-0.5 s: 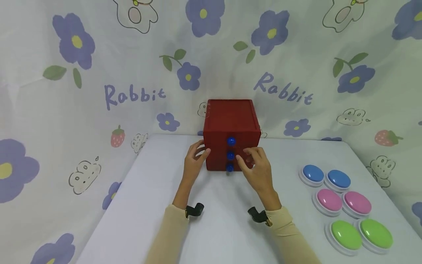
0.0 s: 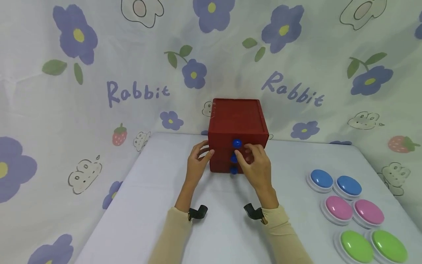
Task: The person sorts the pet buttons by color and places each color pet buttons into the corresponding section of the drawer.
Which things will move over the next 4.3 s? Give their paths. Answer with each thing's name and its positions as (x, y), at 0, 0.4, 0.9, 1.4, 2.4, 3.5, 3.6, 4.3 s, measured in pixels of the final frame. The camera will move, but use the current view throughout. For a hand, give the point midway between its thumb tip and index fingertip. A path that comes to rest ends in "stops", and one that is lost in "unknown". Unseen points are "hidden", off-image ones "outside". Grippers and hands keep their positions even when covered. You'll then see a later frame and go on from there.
red drawer with blue knob: (238, 141) (238, 140) (238, 142) (238, 144) (239, 147) (238, 148) (238, 149) (239, 154)
right hand: (233, 151) (229, 149) (230, 151) (231, 156) (231, 163) (230, 166) (230, 167) (233, 175)

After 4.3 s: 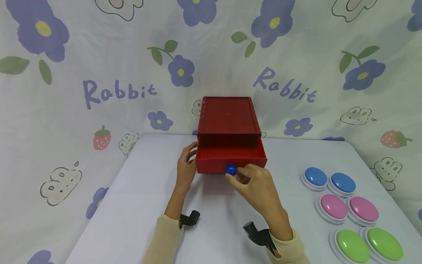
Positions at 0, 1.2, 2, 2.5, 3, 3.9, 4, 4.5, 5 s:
red drawer with blue knob: (231, 155) (232, 160) (233, 163) stops
right hand: (225, 179) (226, 187) (227, 194) (226, 198) (229, 205) (300, 211) (314, 215) (343, 235) (349, 246)

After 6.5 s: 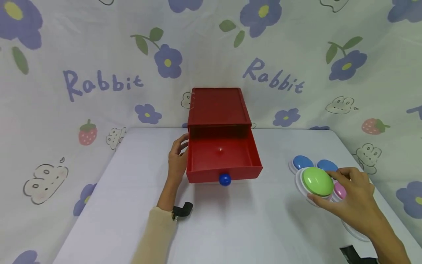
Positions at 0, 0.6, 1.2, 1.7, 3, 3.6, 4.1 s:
green pet button: (316, 183) (295, 161) (258, 150) (231, 145) (210, 161) stops
right hand: (314, 188) (293, 167) (254, 155) (227, 149) (208, 153) (251, 164) (277, 180)

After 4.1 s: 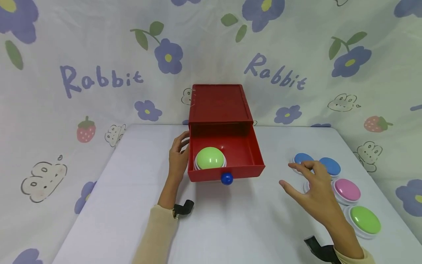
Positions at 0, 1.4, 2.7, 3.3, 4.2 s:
green pet button: (364, 221) (364, 221) (363, 217) (355, 205) (327, 181)
right hand: (279, 178) (342, 206) (363, 225) (355, 211) (326, 185)

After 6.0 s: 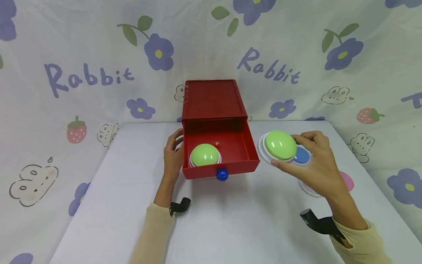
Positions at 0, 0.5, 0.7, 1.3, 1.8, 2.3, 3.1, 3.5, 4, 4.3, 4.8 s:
green pet button: (278, 147) (260, 143) (253, 141) (239, 141) (232, 153) (236, 145) stops
right hand: (276, 152) (258, 146) (252, 145) (237, 144) (234, 153) (218, 183) (215, 183) (215, 179) (216, 174) (215, 171) (215, 167)

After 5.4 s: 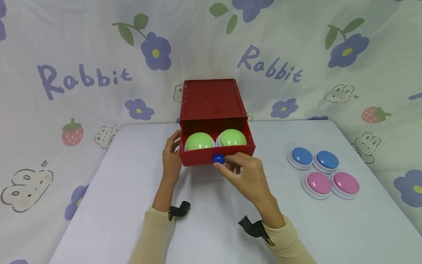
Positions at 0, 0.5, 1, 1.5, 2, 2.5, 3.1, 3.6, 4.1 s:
red drawer with blue knob: (217, 145) (217, 145) (216, 142) (216, 139) (216, 136) (216, 133) (215, 130) stops
right hand: (212, 168) (212, 166) (212, 159) (211, 154) (211, 149) (211, 143) (210, 138) (209, 137) (207, 151)

